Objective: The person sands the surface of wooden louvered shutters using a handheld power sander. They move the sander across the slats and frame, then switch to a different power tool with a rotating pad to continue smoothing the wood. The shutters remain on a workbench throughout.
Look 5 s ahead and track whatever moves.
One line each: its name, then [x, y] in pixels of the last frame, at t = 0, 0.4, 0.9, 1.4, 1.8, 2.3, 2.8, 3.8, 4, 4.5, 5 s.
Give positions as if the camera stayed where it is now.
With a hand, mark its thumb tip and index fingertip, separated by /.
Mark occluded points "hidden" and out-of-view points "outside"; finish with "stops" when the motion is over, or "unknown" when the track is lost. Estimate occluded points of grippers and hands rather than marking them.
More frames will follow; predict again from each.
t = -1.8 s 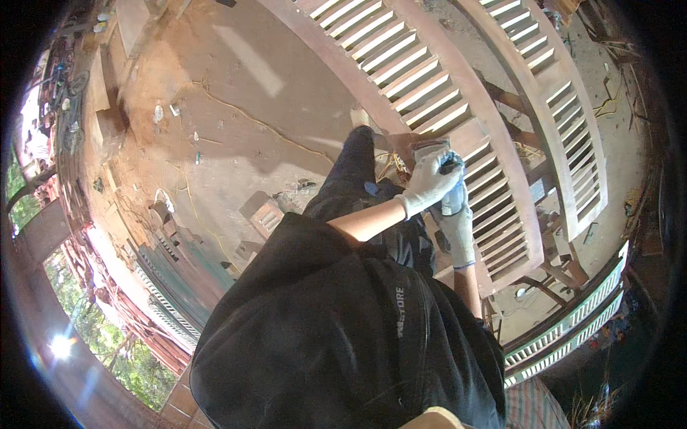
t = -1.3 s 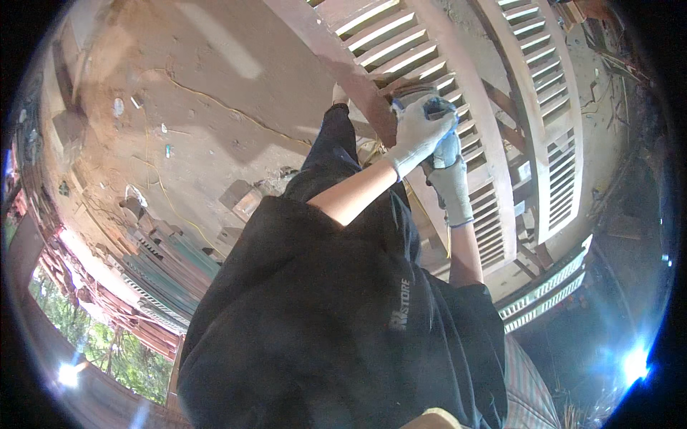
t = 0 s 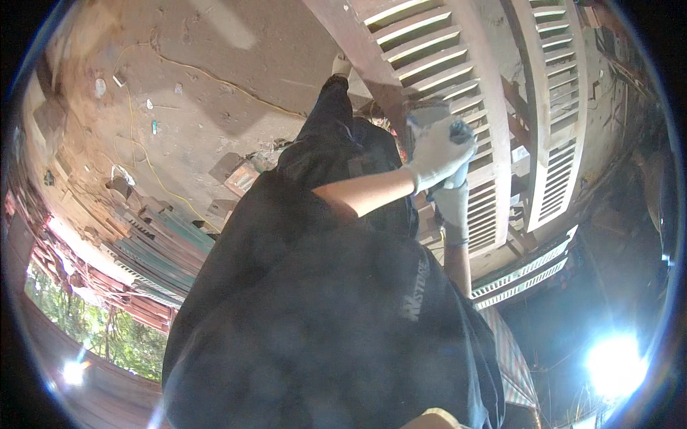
blue-grey handheld power sander: [444, 142] [449, 136] [438, 147] [489, 116] [480, 126] [487, 125] [497, 114] [466, 139] [423, 117] [402, 67] outside
left hand: [473, 142]/[467, 137] [474, 139]/[470, 135] [467, 144]/[461, 140] [515, 113]/[510, 111] [513, 120]/[505, 115] [526, 130]/[518, 125] [531, 116]/[523, 112] [505, 143]/[497, 136] [438, 103]/[436, 97] [406, 31]/[407, 31] outside
right hand: [431, 174]/[454, 148] [430, 171]/[454, 147] [425, 174]/[450, 146] [468, 142]/[485, 130] [462, 148]/[483, 131] [468, 139]/[496, 127] [480, 142]/[505, 126] [453, 158]/[478, 142] [411, 144]/[442, 113] [401, 104]/[441, 70] [342, 18]/outside

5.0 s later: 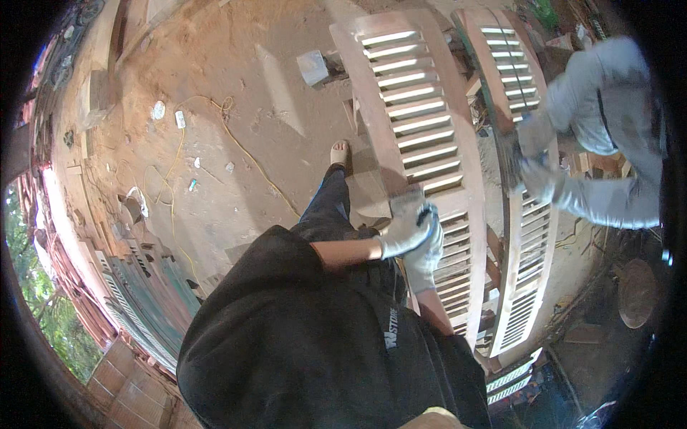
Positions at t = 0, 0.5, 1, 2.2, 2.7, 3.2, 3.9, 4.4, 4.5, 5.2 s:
blue-grey handheld power sander: [414, 219] [374, 54] [402, 113] [389, 21] [385, 21] [388, 20] [393, 24] [415, 59] [415, 63] [415, 82]
left hand: [430, 217]/[430, 207] [382, 32]/[379, 34] [418, 87]/[417, 87] [397, 3]/[396, 2] [400, 1]/[399, 3] [402, 3]/[400, 2] [404, 5]/[402, 5] [433, 44]/[432, 43] [433, 49]/[433, 49] [436, 68]/[433, 65]
right hand: [411, 232]/[434, 213] [372, 57]/[393, 36] [391, 140]/[407, 134] [378, 47]/[396, 37] [377, 50]/[389, 48] [377, 44]/[395, 47] [375, 50]/[394, 55] [399, 82]/[413, 82] [397, 84]/[412, 86] [398, 101]/[424, 99]

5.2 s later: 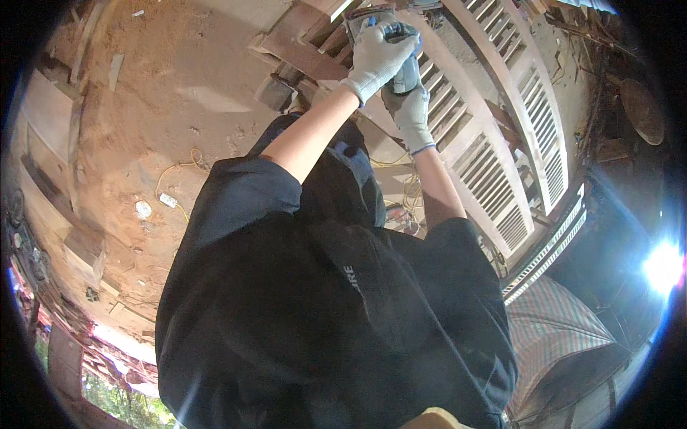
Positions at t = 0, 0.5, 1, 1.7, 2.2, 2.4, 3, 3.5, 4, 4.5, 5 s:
blue-grey handheld power sander: [394, 56] [394, 57] [393, 59] [382, 45] [338, 88] [386, 111] [284, 26] [422, 112] [469, 126] [366, 9] outside
left hand: [416, 41]/[408, 35] [416, 36]/[409, 30] [417, 42]/[412, 36] [394, 16]/[388, 11] [341, 52]/[341, 51] [402, 89]/[401, 86] outside [434, 87]/[430, 85] [489, 115]/[483, 114] outside outside
right hand: [385, 80]/[403, 60] [377, 87]/[390, 77] [376, 86]/[386, 79] [369, 72]/[394, 50] [344, 118]/[365, 92] [380, 138]/[402, 118] [302, 52]/[312, 39] [416, 136]/[433, 127] [452, 143]/[459, 138] [363, 37]/[383, 29] [381, 21]/[389, 18]

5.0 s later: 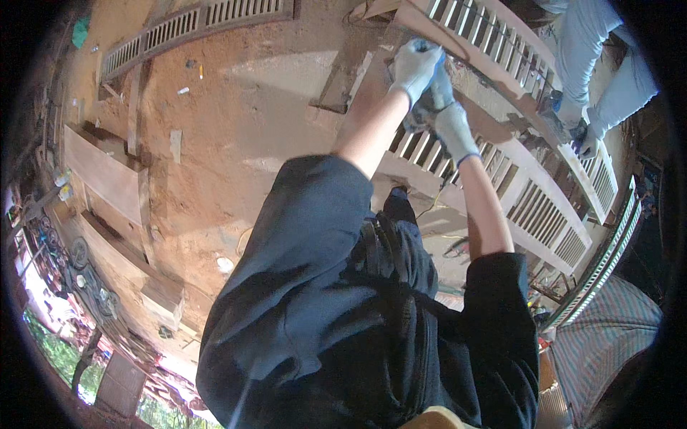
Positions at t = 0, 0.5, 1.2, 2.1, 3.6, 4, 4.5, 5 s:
blue-grey handheld power sander: [430, 84] [438, 97] [428, 93] [487, 198] [553, 242] [560, 241] [559, 252] [564, 251]
left hand: [437, 57]/[434, 59] [446, 75]/[443, 80] [435, 64]/[429, 63] [318, 103]/[325, 111] [560, 240]/[560, 230] [567, 237]/[567, 228] [566, 246]/[564, 239] [571, 245]/[569, 237]
right hand: [428, 109]/[432, 100] [439, 138]/[443, 129] [422, 121]/[433, 108] [474, 216]/[485, 216] [541, 255]/[545, 253] [551, 254]/[557, 246] [551, 265]/[558, 252] [558, 263]/[564, 254]

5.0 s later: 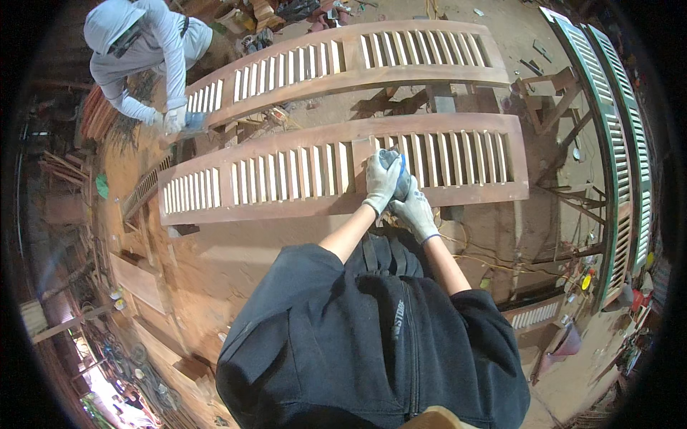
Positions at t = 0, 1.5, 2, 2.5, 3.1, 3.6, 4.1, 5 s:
blue-grey handheld power sander: [394, 176] [379, 162] [387, 148] [434, 107] [330, 109] [425, 98] [313, 117] [358, 108]
left hand: [399, 159]/[385, 152] [394, 122]/[383, 126] [390, 109]/[393, 108] [446, 87]/[445, 85] [333, 91]/[331, 87] [434, 75]/[429, 77] [305, 103]/[301, 100] [350, 88]/[349, 85]
right hand: [393, 200]/[410, 180] [385, 182]/[402, 161] [399, 172]/[413, 152] [428, 126]/[441, 117] [340, 125]/[355, 115] [433, 121]/[435, 104] [333, 120]/[337, 113] [371, 123]/[378, 111]

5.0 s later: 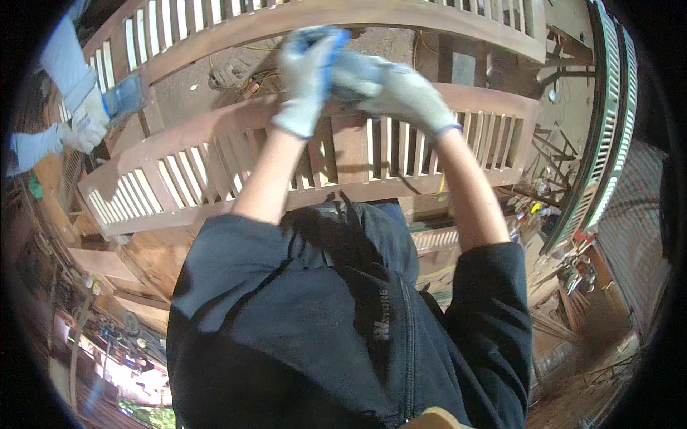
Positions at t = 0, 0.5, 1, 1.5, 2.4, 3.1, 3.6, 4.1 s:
blue-grey handheld power sander: [346, 73] [395, 61] [415, 75] [294, 72] [272, 87] [367, 177] [504, 167] [510, 172]
left hand: [334, 38]/[330, 31] [394, 23]/[387, 18] [424, 45]/[417, 40] [267, 41]/[262, 35] [254, 58]/[253, 51] [345, 147]/[345, 138] [345, 199]/[360, 170] [307, 210]/[310, 189]
right hand: [367, 100]/[374, 73] [401, 90]/[414, 71] [420, 105]/[426, 71] [331, 89]/[334, 79] [303, 108]/[309, 92] [383, 203]/[394, 178] [500, 187]/[510, 185] [502, 187]/[509, 181]

